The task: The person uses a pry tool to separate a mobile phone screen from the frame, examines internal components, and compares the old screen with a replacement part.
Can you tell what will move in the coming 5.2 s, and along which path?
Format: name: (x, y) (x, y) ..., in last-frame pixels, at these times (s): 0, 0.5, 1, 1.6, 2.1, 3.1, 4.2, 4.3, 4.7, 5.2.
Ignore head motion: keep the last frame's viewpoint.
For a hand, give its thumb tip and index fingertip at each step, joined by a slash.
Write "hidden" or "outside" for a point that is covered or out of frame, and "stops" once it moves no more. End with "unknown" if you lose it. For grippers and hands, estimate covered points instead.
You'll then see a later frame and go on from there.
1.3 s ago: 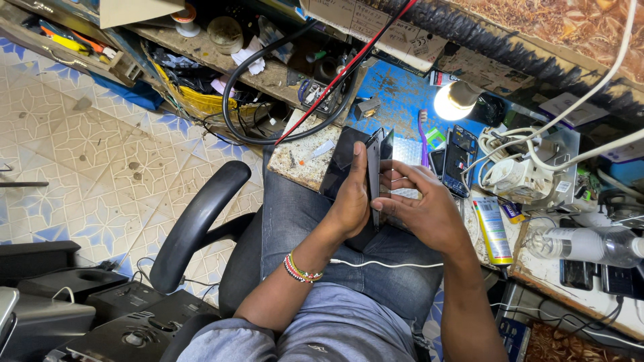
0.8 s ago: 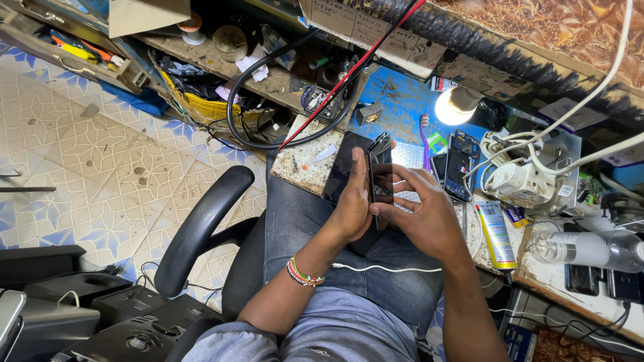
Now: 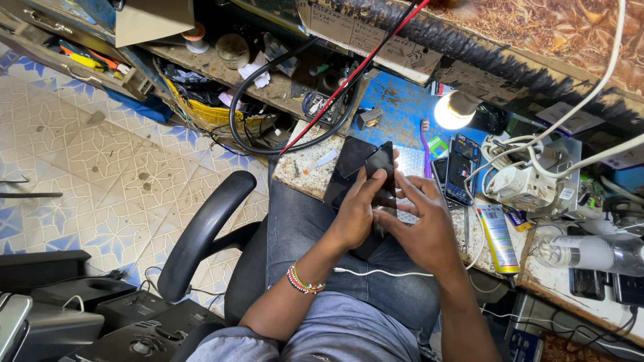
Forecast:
black phone with loose screen: (382, 187) (374, 197) (372, 208) (373, 210) (374, 207) (296, 182) (265, 180) (261, 180) (265, 177) (285, 179)
black smartphone: (347, 170) (347, 170) (347, 170) (347, 170) (347, 170) (347, 170) (331, 180) (334, 186) (385, 223) (427, 218)
left hand: (380, 171)/(395, 153) (376, 172)/(390, 153) (372, 179)/(385, 158) (375, 184)/(388, 162) (385, 190)/(387, 167) (295, 164)/(293, 142) (261, 158)/(257, 128) (258, 159)/(254, 129) (258, 156)/(259, 131) (284, 160)/(281, 132)
right hand: (374, 215)/(397, 173) (388, 237)/(373, 228) (384, 247)/(376, 243) (390, 248)/(385, 256) (390, 242)/(385, 249) (423, 309)/(432, 315) (325, 206)/(369, 182) (334, 209)/(372, 183) (399, 252)/(412, 210) (451, 231)/(401, 216)

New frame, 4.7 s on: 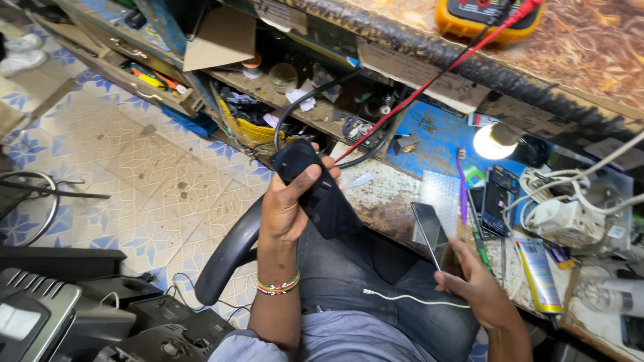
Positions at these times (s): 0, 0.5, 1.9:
black phone with loose screen: (318, 190) (335, 194) (363, 203)
black smartphone: (436, 240) (467, 239) (484, 220)
left hand: (316, 171)/(315, 148) (336, 175)/(335, 150) (388, 193)/(381, 176)
right hand: (437, 275)/(450, 235) (493, 258)/(441, 239) (437, 281)/(466, 230)

